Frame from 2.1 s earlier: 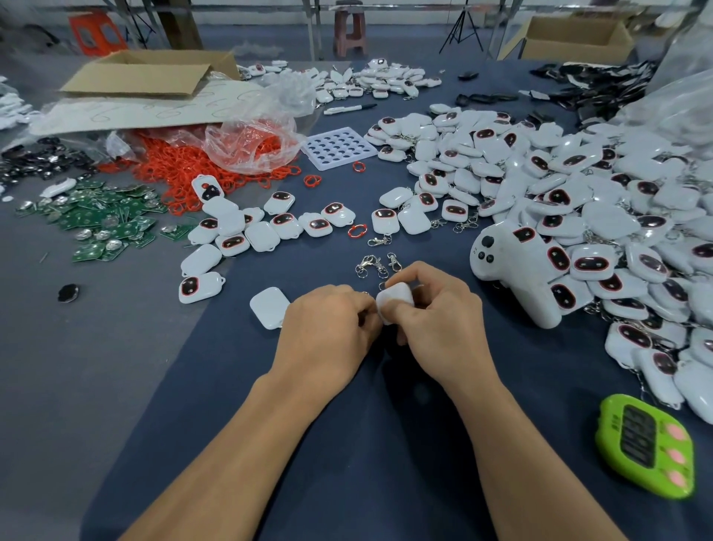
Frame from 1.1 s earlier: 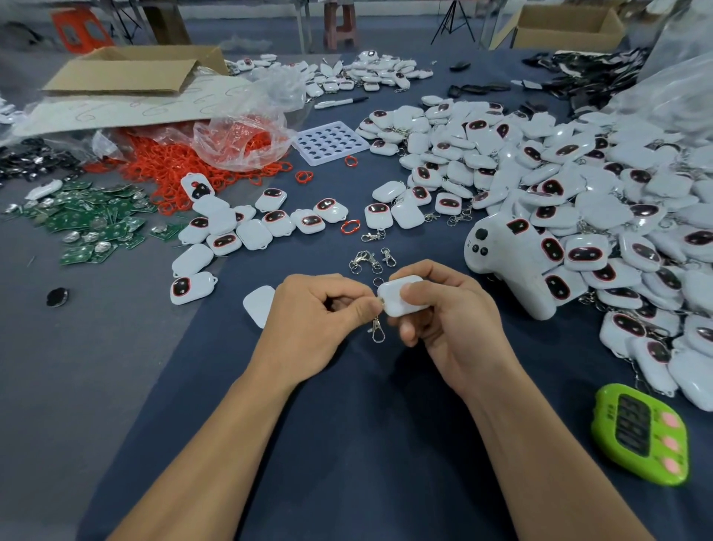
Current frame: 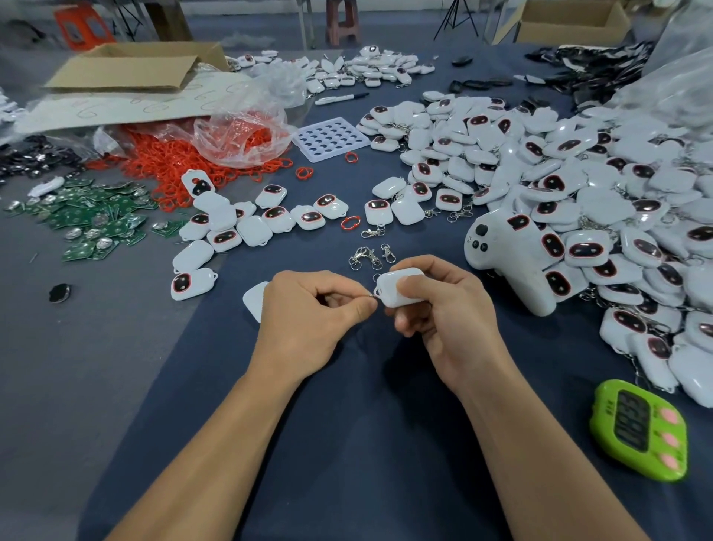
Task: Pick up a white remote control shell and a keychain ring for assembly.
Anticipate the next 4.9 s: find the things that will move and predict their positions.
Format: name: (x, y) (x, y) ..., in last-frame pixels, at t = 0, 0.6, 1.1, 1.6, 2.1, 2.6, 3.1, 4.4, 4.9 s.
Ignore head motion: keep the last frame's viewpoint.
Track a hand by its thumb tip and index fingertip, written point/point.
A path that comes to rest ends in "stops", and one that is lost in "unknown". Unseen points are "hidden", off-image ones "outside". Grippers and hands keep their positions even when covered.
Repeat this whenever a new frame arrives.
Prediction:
white remote control shell: (400, 287) (403, 301) (405, 301) (402, 303) (403, 301) (403, 306) (416, 282) (387, 297) (402, 292)
metal keychain ring with clasp: (372, 298) (366, 286) (369, 292) (371, 304) (372, 312) (369, 312) hidden hidden (376, 302)
left hand: (373, 303)/(371, 298) (365, 290)/(368, 288) (363, 295)/(374, 276) (365, 302)/(377, 290) (358, 312)/(372, 308) (359, 319)/(366, 316) (351, 299)/(347, 301) (368, 307)/(362, 306) (375, 302)/(383, 291)
right hand: (395, 290)/(391, 277) (389, 304)/(395, 292) (371, 299)/(369, 293) (376, 298)/(380, 301) (380, 301)/(372, 299) (377, 305)/(368, 303) (401, 292)/(400, 258) (376, 300)/(372, 288) (398, 294)/(386, 281)

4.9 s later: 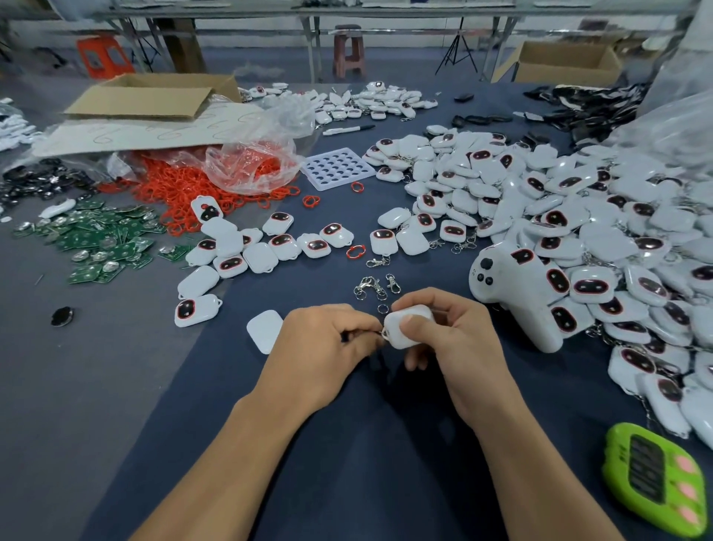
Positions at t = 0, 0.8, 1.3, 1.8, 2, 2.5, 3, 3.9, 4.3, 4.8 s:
white remote control shell: (408, 326) (406, 319) (409, 311) (407, 318) (410, 312) (403, 319) (408, 313) (405, 314) (398, 323) (413, 304)
metal keychain ring with clasp: (381, 335) (378, 326) (382, 319) (380, 325) (382, 314) (377, 325) (377, 331) (372, 334) (371, 327) (391, 288)
left hand: (380, 335)/(389, 324) (370, 328)/(364, 346) (384, 316)/(391, 332) (376, 324)/(381, 339) (378, 315)/(384, 325) (362, 331)/(360, 351) (378, 318)/(374, 339) (376, 320)/(383, 327) (368, 325)/(370, 346) (283, 315)/(276, 293)
right hand: (405, 327)/(392, 314) (401, 319)/(393, 307) (403, 304)/(395, 296) (394, 316)/(391, 304) (404, 306)/(391, 298) (391, 320)/(385, 307) (401, 305)/(391, 297) (397, 308)/(386, 300) (392, 320)/(377, 315) (411, 332)/(392, 303)

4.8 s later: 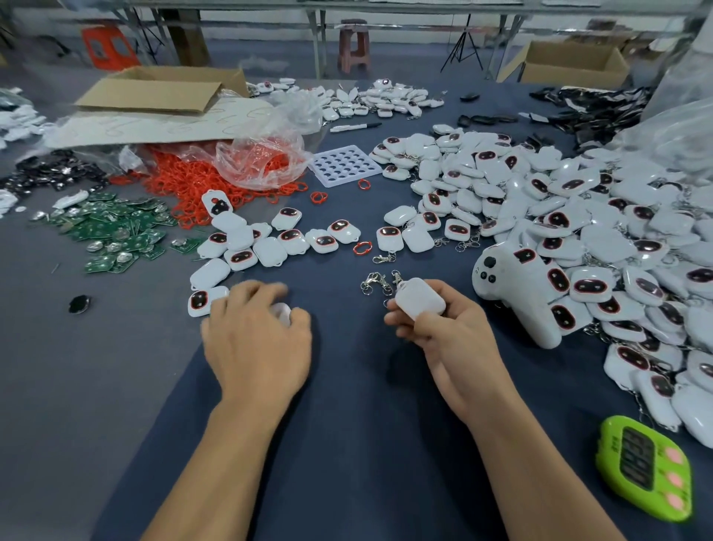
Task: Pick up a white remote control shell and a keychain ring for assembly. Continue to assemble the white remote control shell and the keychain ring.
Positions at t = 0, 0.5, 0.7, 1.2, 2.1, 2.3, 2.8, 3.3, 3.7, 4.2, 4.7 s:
white remote control shell: (419, 299) (518, 240) hidden hidden hidden hidden hidden hidden hidden hidden hidden
white remote control shell: (281, 313) (307, 307) (317, 309) (397, 286) (427, 260) (425, 261) (445, 266) (443, 276) (446, 279) (409, 294) (413, 296)
left hand: (292, 307)/(285, 286) (320, 315)/(310, 266) (332, 314)/(330, 289) (347, 302)/(353, 252) (393, 285)/(400, 279) (382, 256)/(380, 259) (423, 254)/(436, 243) (442, 229)/(450, 227) (411, 262)/(432, 254) (366, 289)/(386, 265) (381, 279)/(393, 274)
right hand: (416, 326)/(398, 298) (489, 260)/(484, 232) (398, 282)/(406, 257) (389, 305)/(389, 270) (418, 271)/(426, 247) (413, 273)/(424, 248) (439, 277)/(443, 254) (436, 283)/(429, 266) (440, 289)/(434, 266) (379, 280)/(385, 276) (388, 278)/(385, 272)

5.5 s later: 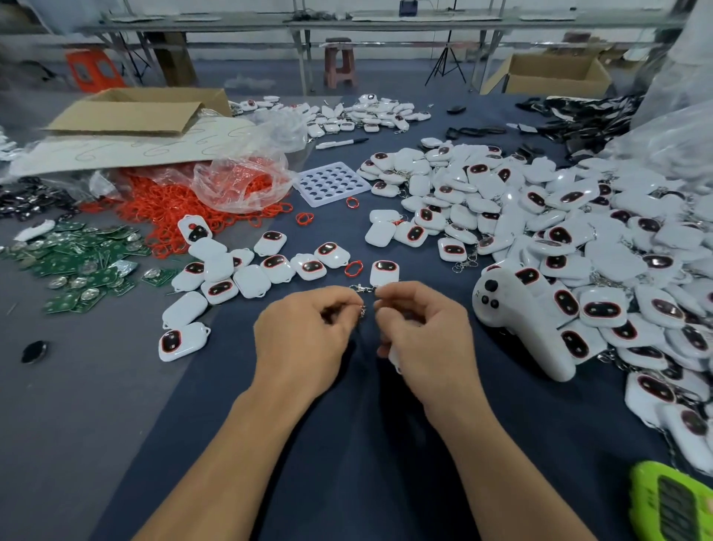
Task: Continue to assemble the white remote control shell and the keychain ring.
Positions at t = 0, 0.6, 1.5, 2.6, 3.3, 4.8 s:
white remote control shell: (397, 355) (396, 357) (396, 361) (404, 329) (398, 327) (416, 330)
metal keychain ring with clasp: (362, 310) (375, 313) (372, 332) hidden (373, 338) (378, 329)
left hand: (356, 303)/(366, 288) (364, 314)/(374, 302) (361, 330)/(371, 328) (348, 325)/(337, 333) (366, 347)/(363, 349) (376, 332)/(380, 336)
right hand: (383, 317)/(371, 303) (385, 301)/(377, 304) (376, 314)/(367, 322) (389, 325)/(387, 303) (387, 325)/(375, 318) (409, 322)/(396, 311)

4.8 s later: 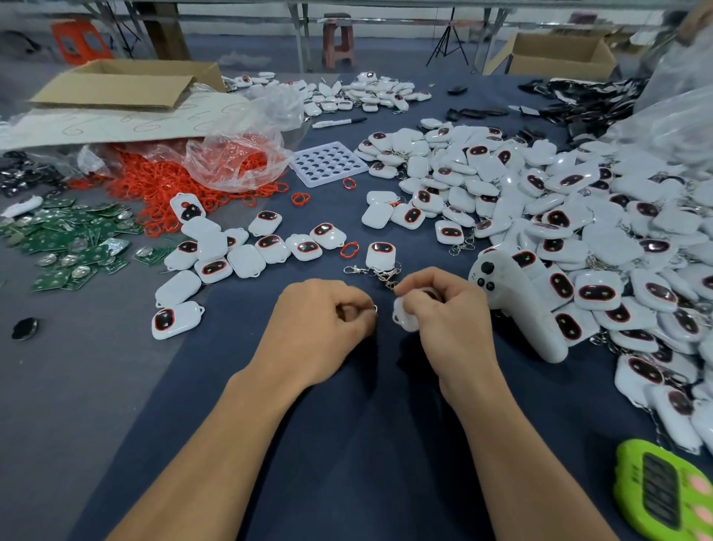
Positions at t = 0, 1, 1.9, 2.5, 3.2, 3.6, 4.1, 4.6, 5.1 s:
white remote control shell: (411, 310) (414, 311) (411, 333) (407, 332) (391, 303) (389, 307) (388, 312) (396, 301) (411, 313)
metal keychain ring with clasp: (373, 309) (379, 298) (381, 309) (353, 292) (365, 310) (367, 308) (368, 305) (370, 302) (352, 309)
left hand: (371, 313)/(375, 316) (370, 303)/(383, 295) (374, 310)/(385, 302) (334, 285)/(345, 278) (357, 313)/(364, 318) (362, 308)/(365, 313) (363, 307)/(363, 317) (362, 300)/(372, 290) (373, 306)/(380, 308)
right hand: (404, 303)/(391, 292) (379, 305)/(379, 305) (387, 306)/(380, 304) (392, 272)/(381, 303) (377, 297)/(382, 289) (388, 312)/(373, 302) (378, 314)/(373, 295) (391, 312)/(390, 286) (411, 305)/(398, 294)

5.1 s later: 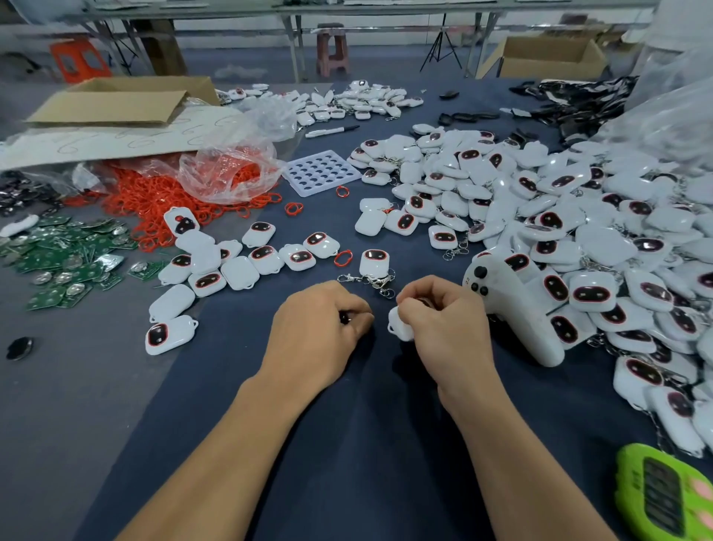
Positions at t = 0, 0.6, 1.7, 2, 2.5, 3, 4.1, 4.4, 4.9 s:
white remote control shell: (404, 320) (399, 357) (398, 359) (399, 359) (399, 359) (405, 364) (388, 311) (386, 314) (385, 316)
metal keychain ring with clasp: (346, 318) (371, 298) (371, 304) (370, 312) (371, 318) (367, 328) hidden hidden hidden
left hand: (367, 314)/(374, 316) (355, 294)/(366, 302) (364, 311)/(374, 297) (366, 311)/(376, 292) (366, 318)/(375, 310) (357, 337)/(373, 325) (362, 330)/(361, 334) (363, 329)/(359, 331) (367, 321)/(360, 329)
right hand: (405, 313)/(391, 302) (373, 306)/(369, 309) (377, 310)/(373, 306) (376, 309)/(373, 303) (378, 307)/(373, 307) (372, 317)/(365, 316) (376, 316)/(377, 297) (375, 313)/(371, 307) (374, 318)/(371, 304)

